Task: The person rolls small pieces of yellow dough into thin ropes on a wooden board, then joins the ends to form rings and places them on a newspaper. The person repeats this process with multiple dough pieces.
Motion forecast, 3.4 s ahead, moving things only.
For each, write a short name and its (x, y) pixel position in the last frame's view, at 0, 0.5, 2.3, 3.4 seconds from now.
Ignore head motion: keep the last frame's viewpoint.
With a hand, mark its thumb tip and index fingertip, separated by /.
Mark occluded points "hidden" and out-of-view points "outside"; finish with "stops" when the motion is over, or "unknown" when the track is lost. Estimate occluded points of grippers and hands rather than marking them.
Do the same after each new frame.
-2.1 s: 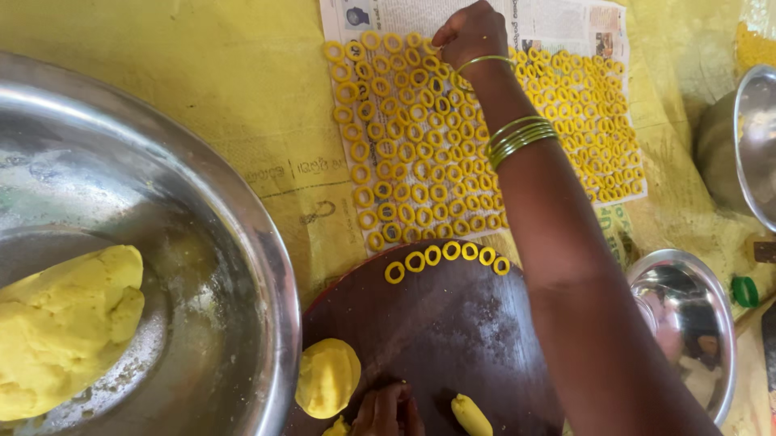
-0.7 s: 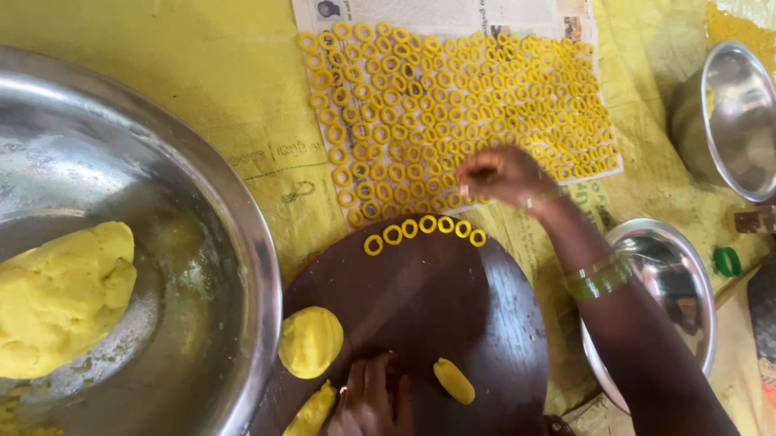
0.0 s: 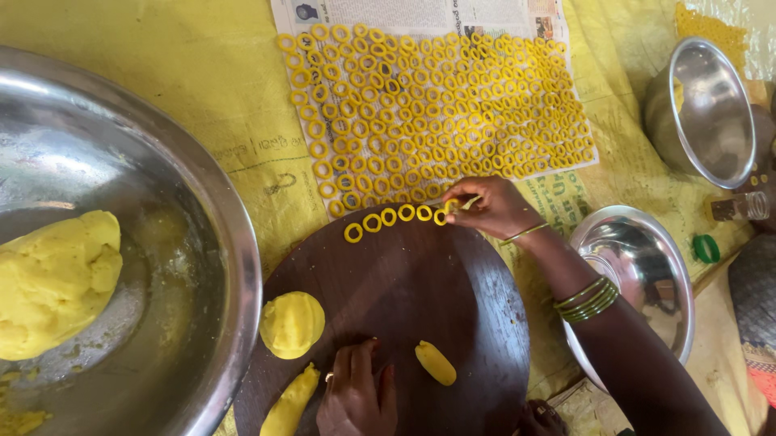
yellow dough ring: (452, 206) (447, 128) hidden hidden
yellow dough ring: (441, 217) (442, 140) hidden hidden
left hand: (390, 371)/(374, 337) (386, 370)/(374, 344) (394, 379)/(382, 359) (388, 377)/(376, 347)
right hand: (450, 219)/(448, 202) (441, 145)/(442, 130) unknown

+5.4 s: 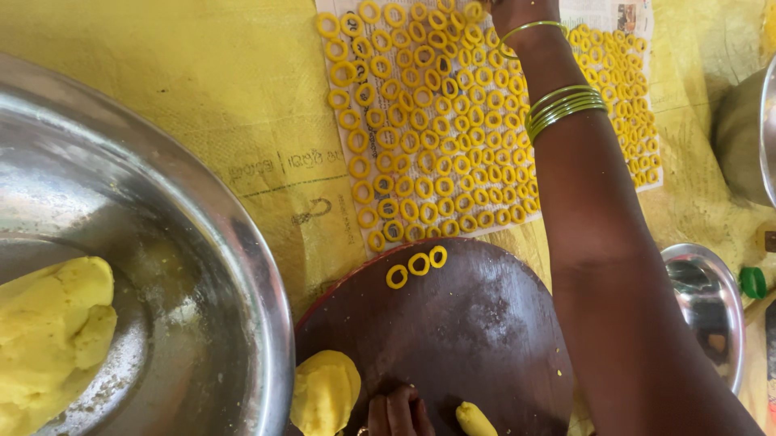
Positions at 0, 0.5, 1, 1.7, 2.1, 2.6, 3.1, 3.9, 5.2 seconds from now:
yellow dough ring: (438, 257) (438, 257) (438, 257) (446, 209) (438, 208) (428, 207) hidden hidden hidden
yellow dough ring: (418, 264) (418, 264) (418, 264) (432, 222) (429, 213) (416, 209) (404, 249) (400, 246) hidden
left hand: (418, 405)/(411, 394) (419, 405)/(413, 394) (421, 396)/(411, 383) (424, 404)/(407, 370) (426, 406)/(409, 370) (426, 407)/(407, 370) (420, 406)/(406, 367) (413, 407)/(403, 366) (412, 384)/(410, 376)

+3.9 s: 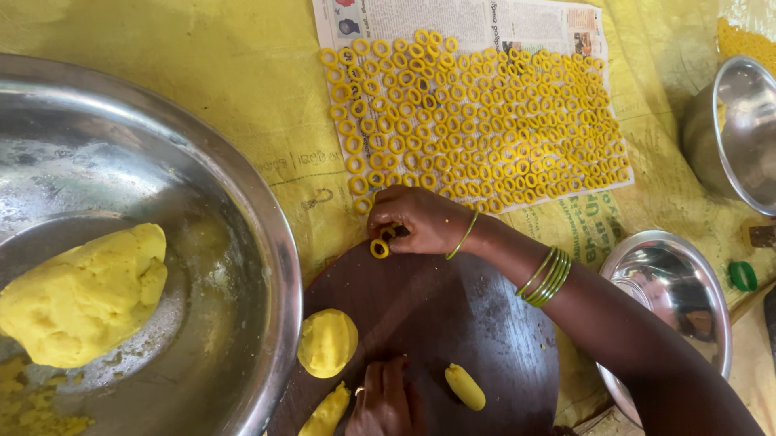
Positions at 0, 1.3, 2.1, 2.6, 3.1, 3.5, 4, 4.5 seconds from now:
left hand: (410, 390)/(401, 354) (410, 374)/(409, 366) (407, 384)/(403, 378) (408, 387)/(402, 377) (405, 382)/(400, 370) (405, 382)/(397, 358) (396, 347)/(387, 334) (389, 339)/(382, 332)
right hand: (388, 249)/(375, 235) (475, 33)/(474, 28) (488, 31)/(498, 29) unknown

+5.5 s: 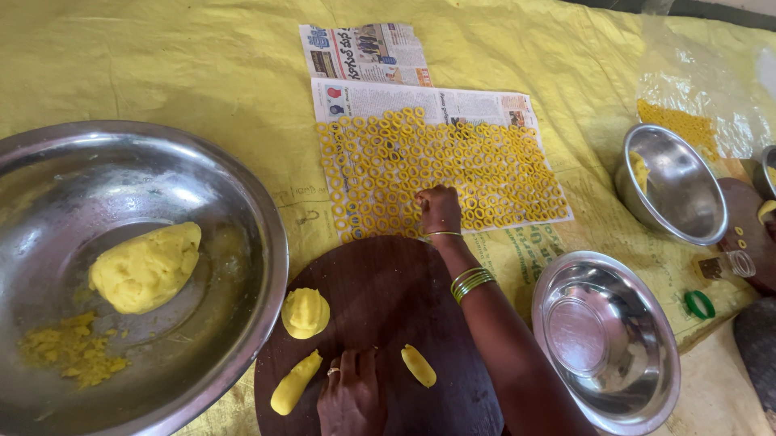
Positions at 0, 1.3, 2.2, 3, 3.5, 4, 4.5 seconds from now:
left hand: (368, 369)/(367, 347) outside outside (284, 409)/(274, 398) (251, 408)/(246, 395) (241, 411)/(238, 399) (247, 415)/(244, 402)
right hand: (423, 201)/(418, 199) (720, 367)/(723, 351) outside (511, 344)/(510, 336) (314, 378)/(341, 322) (371, 325)/(384, 282) (337, 293)/(366, 248)

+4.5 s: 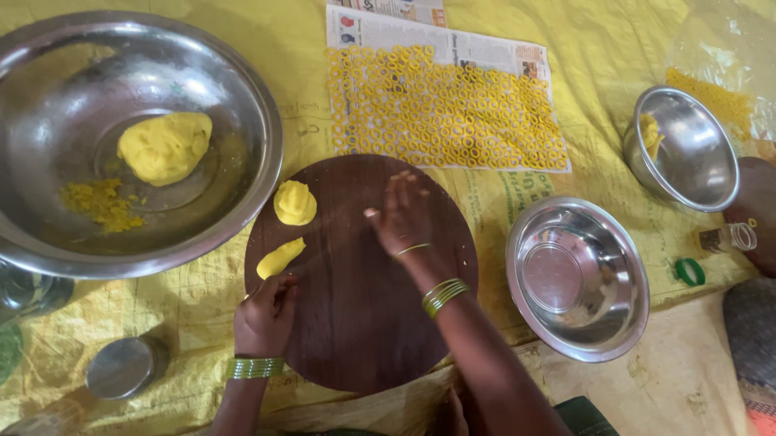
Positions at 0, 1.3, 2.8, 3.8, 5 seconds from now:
small yellow dough piece: hidden (453, 276) (394, 286) (390, 300) (364, 237)
left hand: (292, 289)/(291, 279) (337, 308)/(330, 300) (384, 360)/(373, 337) (355, 316)/(328, 283) (358, 301)/(333, 271)
right hand: (369, 211)/(397, 176) (445, 285)/(438, 258) (395, 287)/(381, 270) (393, 342)/(392, 288) (332, 201)/(362, 150)

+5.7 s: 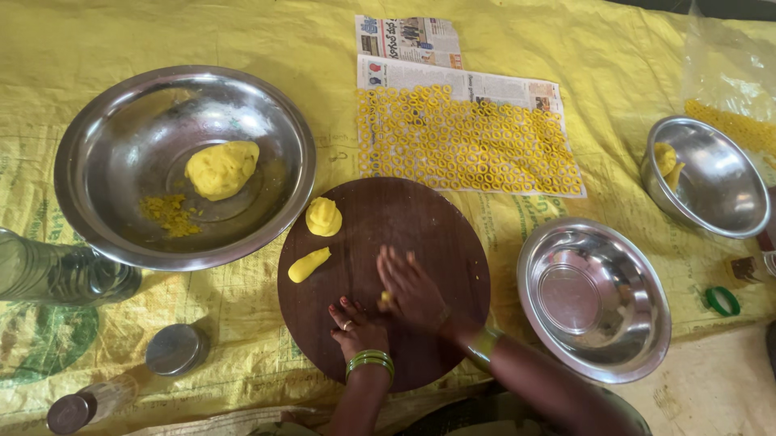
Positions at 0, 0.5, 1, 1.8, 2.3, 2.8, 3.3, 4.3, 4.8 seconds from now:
small yellow dough piece: (387, 298) (379, 304) (380, 272) (375, 258) (413, 321) (368, 266) (392, 315) stops
left hand: (371, 333)/(355, 306) (370, 328)/(351, 305) (363, 331)/(351, 305) (361, 327)/(346, 305) (321, 307)/(322, 284) (310, 291)/(310, 255) (338, 269)/(301, 233) (328, 269)/(292, 231) (341, 277)/(344, 253)
right hand: (380, 298)/(381, 257) (375, 313)/(377, 271) (367, 244)/(373, 212) (352, 222)/(362, 184) (400, 390)/(385, 338) (351, 243)/(362, 204) (371, 335)/(380, 292) (410, 315)/(413, 277) (401, 321)/(397, 304)

